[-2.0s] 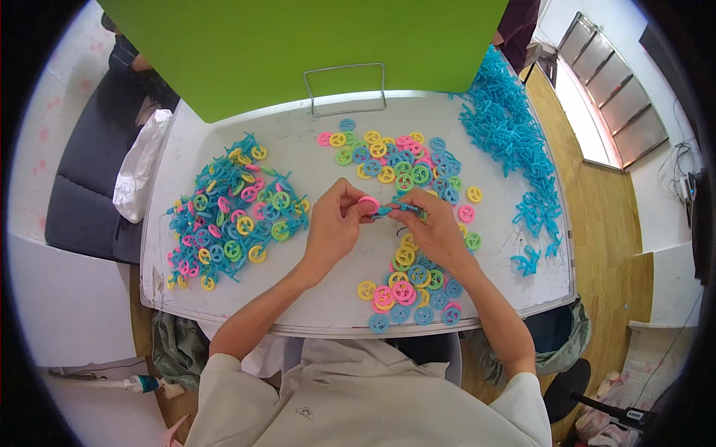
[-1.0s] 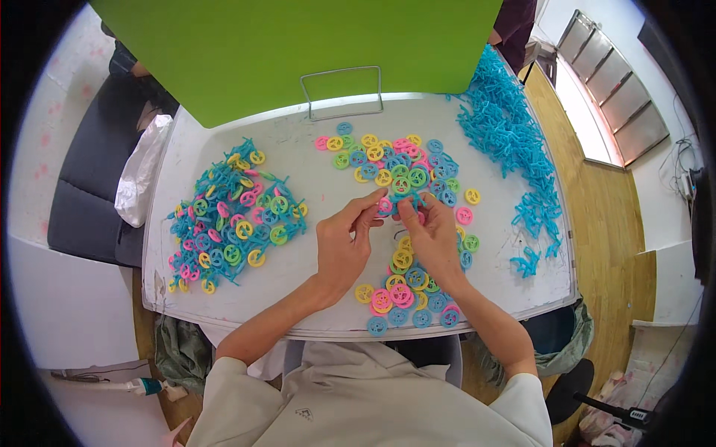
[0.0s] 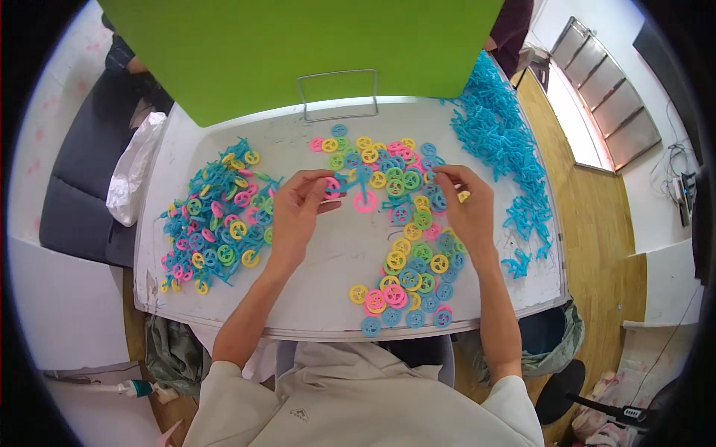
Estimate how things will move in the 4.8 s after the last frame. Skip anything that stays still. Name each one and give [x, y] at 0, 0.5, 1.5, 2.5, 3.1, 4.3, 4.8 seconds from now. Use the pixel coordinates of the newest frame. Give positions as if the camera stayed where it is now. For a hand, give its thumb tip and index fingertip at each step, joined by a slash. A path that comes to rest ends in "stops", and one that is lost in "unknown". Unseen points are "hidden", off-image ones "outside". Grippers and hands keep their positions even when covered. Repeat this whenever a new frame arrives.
pink plastic wheel: [330, 188] [329, 194] [275, 211] stops
teal toy frame with pink wheel: [360, 182] [331, 221] [287, 204] stops
blue plastic wheel: [401, 215] [401, 215] [396, 219] [380, 212] [369, 207] [377, 212] [374, 204]
left hand: [323, 179]/[334, 177] [329, 184]/[338, 181] [385, 228]/[391, 213] [372, 207]/[377, 200] [369, 203]/[368, 205] [368, 220]/[378, 217] [364, 208]/[368, 192]
right hand: [438, 180]/[434, 171] [429, 209]/[416, 195] [408, 208]/[417, 196] [396, 216]/[400, 205] [399, 217]/[401, 207] [395, 210]/[400, 208] [396, 207]/[402, 205]

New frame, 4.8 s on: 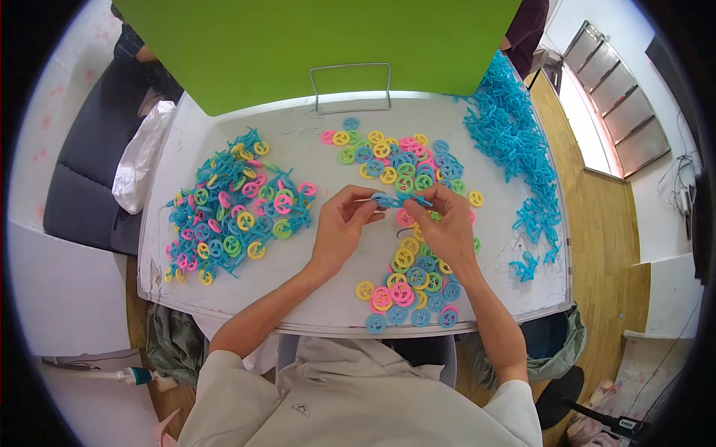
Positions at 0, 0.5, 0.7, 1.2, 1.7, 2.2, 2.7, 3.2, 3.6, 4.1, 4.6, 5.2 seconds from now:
teal plastic toy frame: [412, 199] [406, 207] [403, 211] [406, 207] [402, 198] [433, 177] [424, 194] [410, 201] [404, 203] [406, 202] [399, 209] [389, 213]
blue plastic wheel: [384, 200] [382, 213] [385, 213] [386, 213] [378, 202] [435, 207] [435, 206] hidden hidden hidden [393, 236] [381, 230]
blue plastic wheel: hidden hidden hidden hidden [373, 169] [375, 165] [385, 188] [382, 200] [380, 199] [387, 196] [385, 201] [380, 200]
left hand: [374, 204]/[379, 187] [372, 209]/[380, 202] [371, 212]/[383, 204] [371, 212]/[387, 201] [370, 206]/[379, 195] [377, 170]/[380, 151] [381, 185]/[385, 181] [383, 198]/[385, 199] [381, 203]/[380, 198] [380, 195]/[387, 181] [379, 198]/[383, 191] [369, 189]/[377, 186]
right hand: [406, 204]/[412, 202] [399, 213]/[405, 209] [396, 214]/[405, 213] [400, 208]/[401, 213] [402, 204]/[408, 199] [431, 184]/[428, 165] [405, 201]/[408, 188] [397, 207]/[403, 195] [396, 206]/[399, 196] [401, 206]/[403, 195] [395, 208]/[400, 203] [401, 217]/[402, 203]

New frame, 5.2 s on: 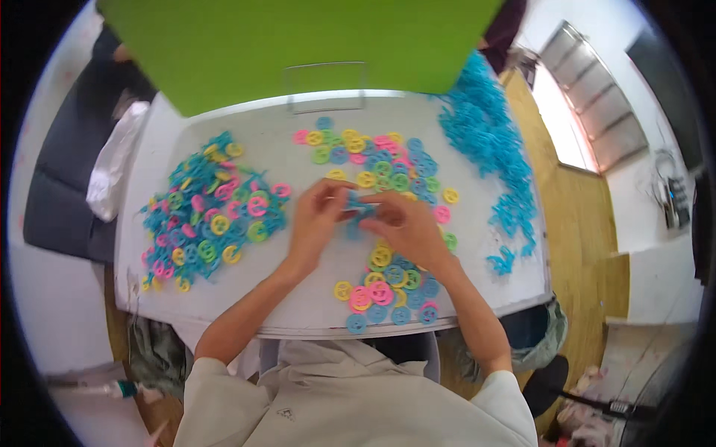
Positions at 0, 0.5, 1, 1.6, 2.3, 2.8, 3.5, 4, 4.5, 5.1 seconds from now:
teal plastic toy frame: [360, 212] [323, 188] hidden hidden hidden hidden hidden hidden hidden hidden
blue plastic wheel: [354, 229] [309, 210] [245, 228] [245, 228] [245, 228] [245, 228] [245, 228] [245, 228] hidden hidden
blue plastic wheel: [351, 199] [308, 171] [255, 211] [255, 211] [255, 211] [255, 211] [255, 211] [255, 211] hidden hidden
teal plastic toy frame: hidden [510, 207] [482, 186] [393, 187] [385, 198] [381, 202] [379, 196] [379, 206] [373, 217] [408, 172]
pink plastic wheel: [379, 215] [379, 215] [379, 215] [362, 199] [358, 204] [360, 199] [359, 197] [362, 201] [358, 203] [410, 194]
left hand: [340, 189]/[347, 185] [297, 160]/[310, 157] [316, 197]/[323, 185] [364, 196]/[365, 195] [360, 200]/[361, 198] [358, 196]/[359, 189] [353, 194]/[358, 181] [356, 197]/[362, 187] [352, 195]/[358, 188] [362, 288]/[360, 265]
right hand: [373, 216]/[373, 202] [505, 206]/[512, 196] [487, 178]/[487, 173] [386, 192]/[391, 185] [375, 207]/[379, 198] [376, 204]/[377, 185] [374, 206]/[376, 185] [372, 208]/[377, 200] [372, 210]/[375, 201] [408, 180]/[404, 172]

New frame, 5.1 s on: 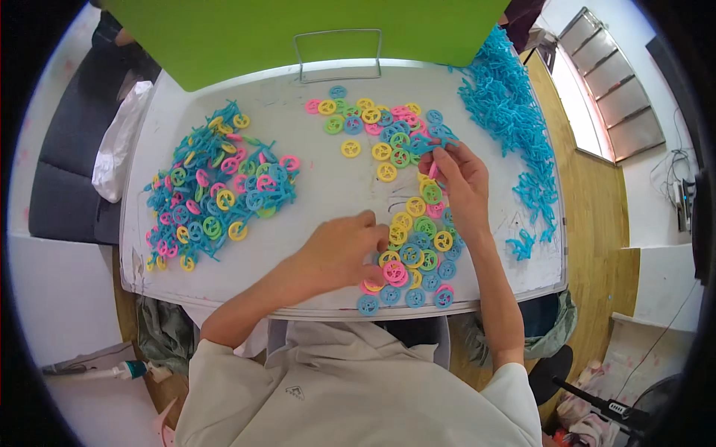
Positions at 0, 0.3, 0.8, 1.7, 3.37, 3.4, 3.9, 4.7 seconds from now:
teal plastic toy frame: [433, 145] [428, 151] [398, 179] [388, 186] [403, 183] [403, 183] [405, 171] hidden
pink plastic wheel: [434, 169] [417, 170] hidden hidden [405, 204] [405, 204] hidden hidden
pink plastic wheel: [373, 279] [372, 255] [375, 190] [365, 183] [384, 183] [384, 183] [379, 174] hidden
left hand: [377, 266]/[377, 243] [377, 251]/[379, 235] [372, 177]/[371, 177] [365, 175]/[362, 174] [363, 181]/[375, 171] [363, 181]/[376, 172] [371, 174]/[374, 167] [225, 135]/[231, 137]
right hand: [433, 154]/[429, 146] [419, 163]/[419, 153] [406, 183]/[402, 174] [401, 190]/[394, 183] [405, 177]/[396, 188] [405, 176]/[395, 188] [404, 171]/[400, 172] [529, 240]/[540, 227]

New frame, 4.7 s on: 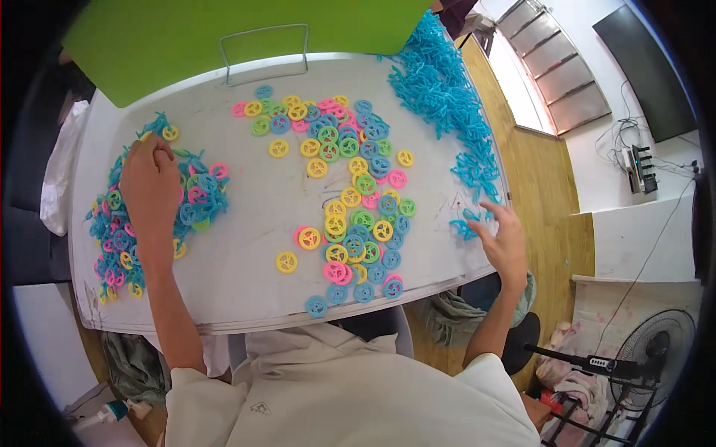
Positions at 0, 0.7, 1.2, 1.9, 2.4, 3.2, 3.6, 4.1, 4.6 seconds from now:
teal plastic toy frame: [464, 227] [456, 176] [326, 161] [317, 171] [312, 173] [313, 171] [311, 167] [353, 150] [348, 151]
yellow plastic wheel: [309, 238] [319, 234] [285, 167] [289, 172] [298, 172] [299, 169] [292, 176] [350, 179] [347, 184]
yellow plastic wheel: [286, 261] [286, 261] [286, 261] [286, 261] [286, 261] [286, 261] [286, 261] [290, 243] [294, 223]
left hand: [156, 151]/[162, 152] [323, 238]/[323, 223] [294, 163]/[299, 157] [294, 171]/[301, 159] [289, 173]/[305, 148] [291, 173]/[305, 153] [288, 169]/[304, 158] [298, 248]/[295, 228] [299, 220]/[299, 208]
right hand: [475, 219]/[484, 205] [464, 181]/[477, 182] [341, 161]/[340, 148] [324, 174]/[326, 168] [324, 166]/[330, 166] [329, 162]/[327, 168] [321, 169]/[327, 161] [355, 139]/[351, 133] [335, 160]/[336, 145]

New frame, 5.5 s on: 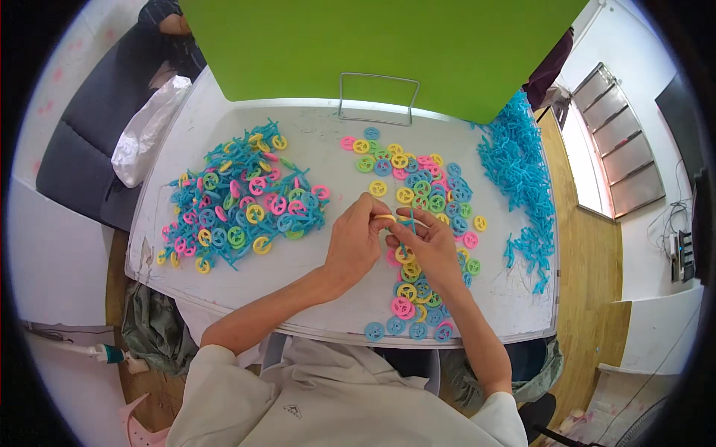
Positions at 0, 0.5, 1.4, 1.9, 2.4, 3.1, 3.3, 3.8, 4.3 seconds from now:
teal plastic toy frame: [408, 221] [408, 223] [381, 226] hidden hidden hidden hidden hidden hidden
yellow plastic wheel: [413, 240] [404, 243] [375, 250] hidden hidden hidden hidden hidden hidden
teal plastic toy frame: hidden hidden hidden [512, 250] [479, 209] [415, 209] [415, 208] [408, 224] [411, 227]
pink plastic wheel: [391, 257] [391, 257] [391, 257] [391, 257] [392, 241] [383, 204] [387, 214] [382, 217] [392, 214]
left hand: [381, 217]/[381, 214] [389, 210]/[391, 205] [370, 201]/[375, 199] [298, 171]/[309, 154] [393, 249]/[395, 237] [390, 202]/[389, 198] [393, 214]/[395, 208] [387, 217]/[385, 213] [389, 212]/[393, 196]
right hand: [395, 228]/[398, 214] [406, 226]/[408, 217] [399, 236]/[397, 215] [504, 257]/[517, 246] [488, 215]/[475, 194] [404, 217]/[405, 212] [407, 215]/[412, 203] [400, 222]/[405, 216] [406, 217]/[408, 204]

